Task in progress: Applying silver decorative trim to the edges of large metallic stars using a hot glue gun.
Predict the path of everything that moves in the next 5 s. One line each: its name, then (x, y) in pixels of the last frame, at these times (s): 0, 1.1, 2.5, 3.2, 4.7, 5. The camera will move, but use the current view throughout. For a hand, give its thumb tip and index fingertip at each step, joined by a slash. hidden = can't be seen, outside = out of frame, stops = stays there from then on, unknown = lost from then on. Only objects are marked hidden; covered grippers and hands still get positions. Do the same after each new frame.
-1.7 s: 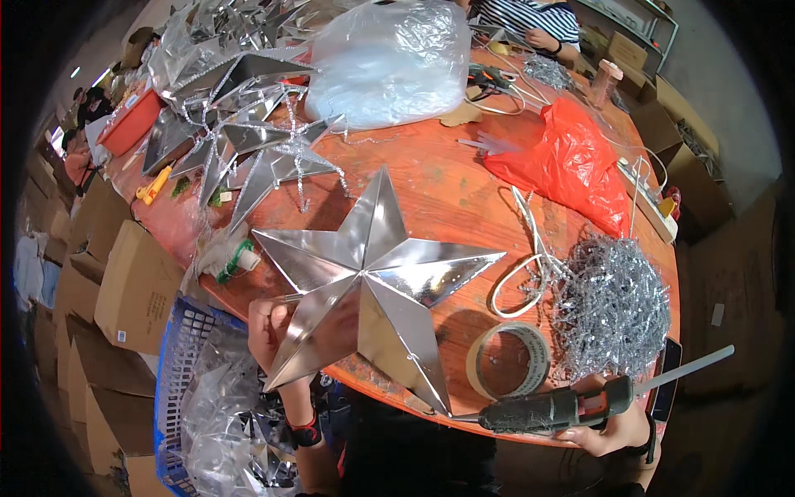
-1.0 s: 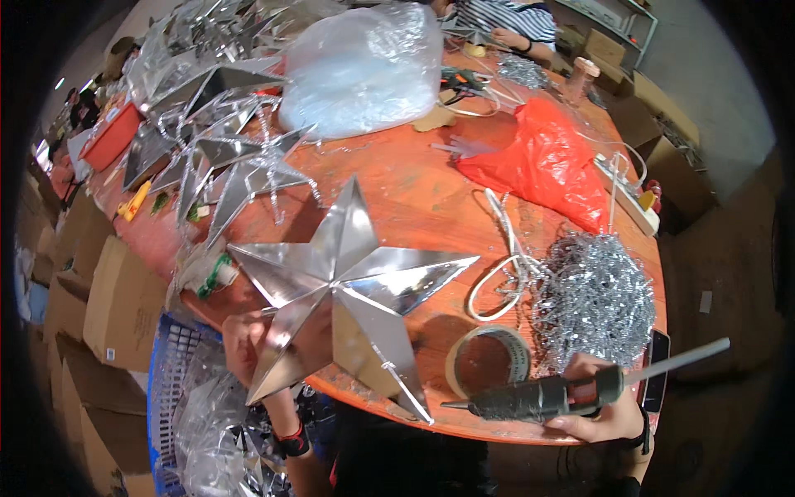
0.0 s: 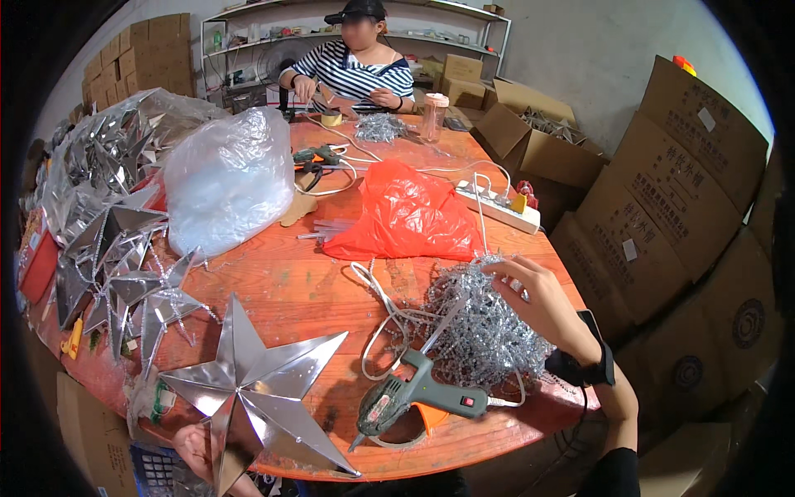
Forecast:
silver trim strand: hidden (565, 240) outside (439, 487) (452, 481) (443, 484)
left hand: (202, 431)/(198, 428) (198, 443)/(175, 433) outside outside (435, 485)/(428, 480) (435, 486)/(428, 482)
right hand: (495, 290)/(490, 280) (564, 209)/(555, 201) (469, 485)/(441, 471) (491, 459)/(453, 477) (476, 485)/(463, 469) (466, 482)/(451, 466)

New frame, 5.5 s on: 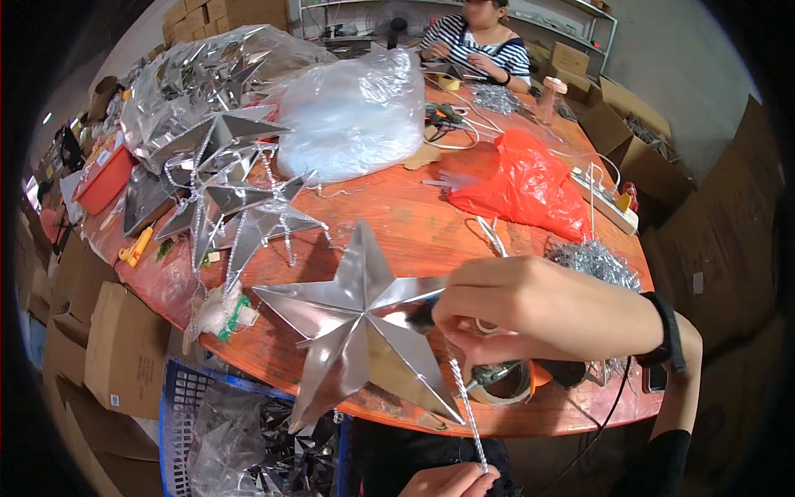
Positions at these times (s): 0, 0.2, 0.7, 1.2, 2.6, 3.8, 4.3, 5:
silver trim strand: (468, 414) (444, 401) (404, 383) (401, 383) (406, 386) (418, 382) (415, 380) (416, 372)
left hand: (485, 479)/(488, 477) (495, 478)/(502, 466) (506, 472)/(512, 457) (508, 468)/(514, 457) (505, 468)/(510, 460) (484, 462)/(487, 456) (482, 458)/(485, 453) (426, 456)/(428, 447)
right hand: (471, 353)/(469, 326) (416, 333)/(403, 309) (386, 326)/(383, 308) (383, 324)/(380, 309) (416, 336)/(377, 313) (414, 336)/(385, 316) (411, 334)/(397, 319) (478, 301)/(485, 275)

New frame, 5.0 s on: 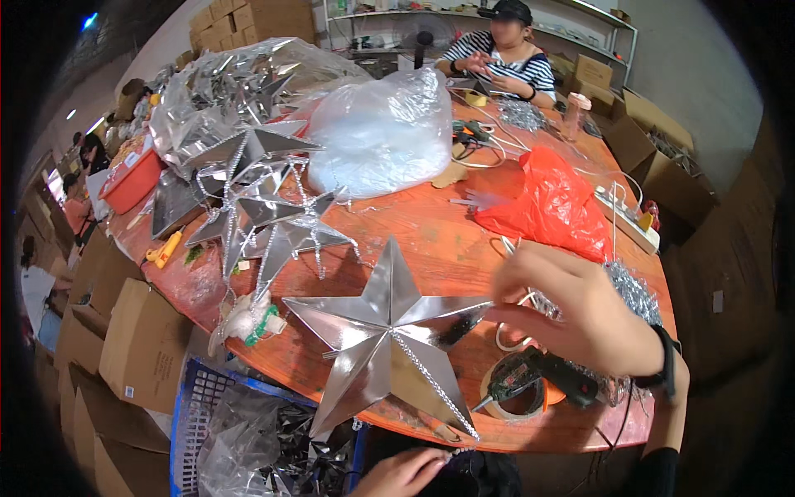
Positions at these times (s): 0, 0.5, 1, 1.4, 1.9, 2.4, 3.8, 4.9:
dark green hot glue gun: (534, 370) (534, 366) (597, 342) (553, 317) (501, 324) (493, 325) (535, 376) (566, 416)
silver trim strand: (435, 385) (409, 407) (377, 397) (375, 393) (345, 385) (344, 383) (349, 382) (350, 379)
left hand: (439, 466)/(442, 457) (298, 382)/(329, 381) (375, 441)/(343, 418) (383, 426)/(352, 418) (342, 420)/(319, 392) (345, 424)/(321, 389) (336, 419)/(315, 389) (326, 421)/(314, 386)
right hand: (499, 321)/(507, 297) (560, 385)/(574, 362) (609, 387)/(604, 337) (550, 364)/(549, 332) (504, 364)/(510, 339) (498, 363)/(505, 338) (537, 414)/(545, 379) (571, 439)/(570, 423)

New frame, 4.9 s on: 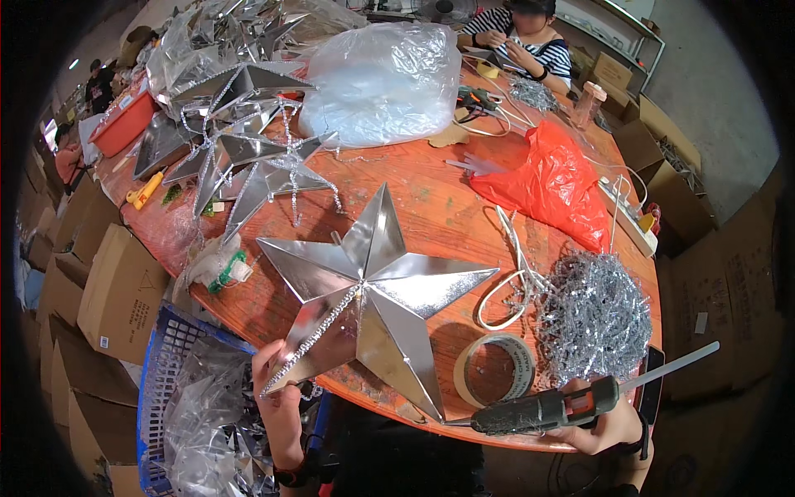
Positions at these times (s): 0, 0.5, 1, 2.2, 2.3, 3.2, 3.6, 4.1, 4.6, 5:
dark green hot glue gun: (547, 410) (547, 406) (515, 357) stops
silver trim strand: hidden hidden hidden (645, 277) (664, 264) outside (444, 445) (478, 446) (528, 465) (504, 462)
left hand: (287, 383)/(277, 343) (290, 382)/(275, 340) (267, 364)/(260, 338) (255, 368)/(262, 351) (254, 371)/(257, 350) outside/(463, 470) (341, 467)/(350, 470) (348, 480)/(351, 482) outside/(448, 481) (489, 465)/(485, 455)
right hand: (548, 436)/(548, 418) (554, 435)/(550, 410) (534, 368)/(544, 353) (653, 274)/(655, 270) (684, 257)/(684, 253) outside (569, 416)/(552, 400) (602, 405)/(604, 389) (571, 461)/(562, 450) (536, 476)/(531, 457)

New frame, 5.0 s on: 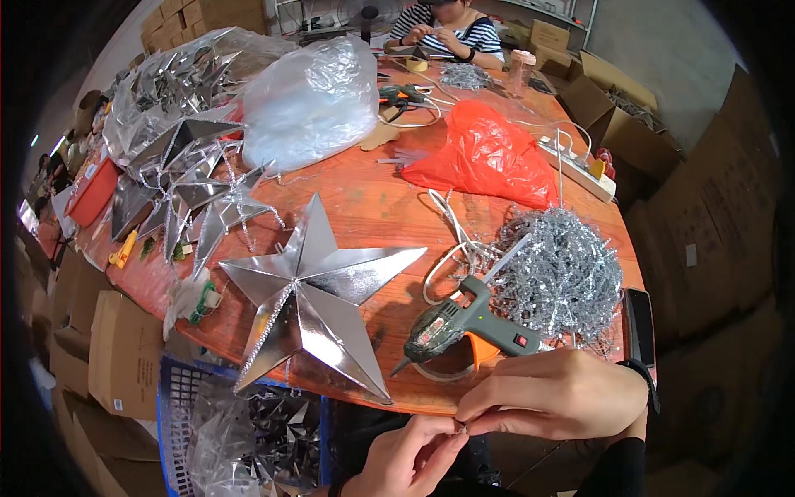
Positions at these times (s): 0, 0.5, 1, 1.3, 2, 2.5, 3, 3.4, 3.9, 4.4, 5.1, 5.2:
silver trim strand: (461, 427) (459, 427) (458, 426) (459, 426) (452, 413) (424, 379) (401, 358) stops
left hand: (457, 435)/(449, 425) (440, 435)/(427, 427) (440, 436)/(427, 425) (439, 436)/(427, 427) (433, 456)/(435, 457) (454, 464)/(460, 453) (457, 459)/(462, 444) (457, 453)/(459, 442) (456, 449)/(457, 441) stops
right hand: (487, 437)/(474, 416) (481, 435)/(470, 416) (481, 434)/(469, 416) (479, 434)/(468, 416) (472, 374)/(463, 359) (363, 312)/(338, 288) (330, 292)/(323, 277) (327, 292)/(323, 278) (332, 294)/(325, 275) (358, 306)/(326, 282) (363, 310)/(325, 285) (363, 311)/(325, 286)

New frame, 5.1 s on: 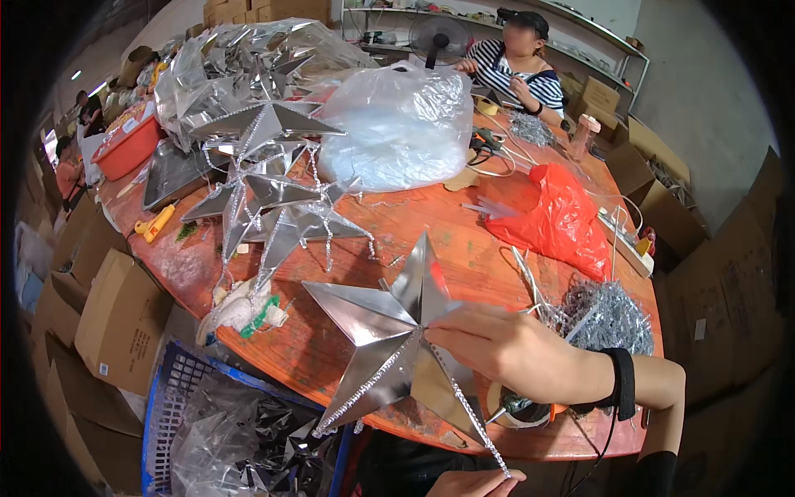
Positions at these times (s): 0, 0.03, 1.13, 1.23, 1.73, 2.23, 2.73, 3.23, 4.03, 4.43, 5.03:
dark green hot glue gun: (524, 405) (524, 405) (524, 405) (524, 405) (524, 405) (524, 405) (541, 376) (615, 331) (519, 324) (516, 325) (545, 370)
silver trim strand: (366, 384) (366, 384) (366, 384) (366, 384) (366, 384) (366, 384) (357, 381) (340, 365) (350, 314) stops
silver trim strand: (465, 401) (464, 403) (453, 401) (452, 402) (439, 397) (422, 390) (409, 391) (401, 393) (362, 390) (364, 392) (356, 388)
left hand: (510, 485)/(517, 479) (508, 485)/(515, 479) (495, 479)/(500, 473) (493, 479)/(498, 473) (457, 465)/(462, 459) (340, 447)/(344, 450) (395, 406)/(425, 411) (391, 417)/(398, 393) (275, 403)/(309, 406) (298, 403)/(320, 422) (299, 400)/(315, 418)
right hand: (473, 362)/(441, 334) (473, 363)/(441, 335) (466, 361)/(449, 341) (465, 360)/(448, 342) (476, 350)/(469, 327) (606, 364)/(617, 367) (549, 404)/(558, 370) (606, 377)/(607, 346) (518, 367)/(520, 348) (516, 369)/(518, 349) (549, 404)/(550, 368)

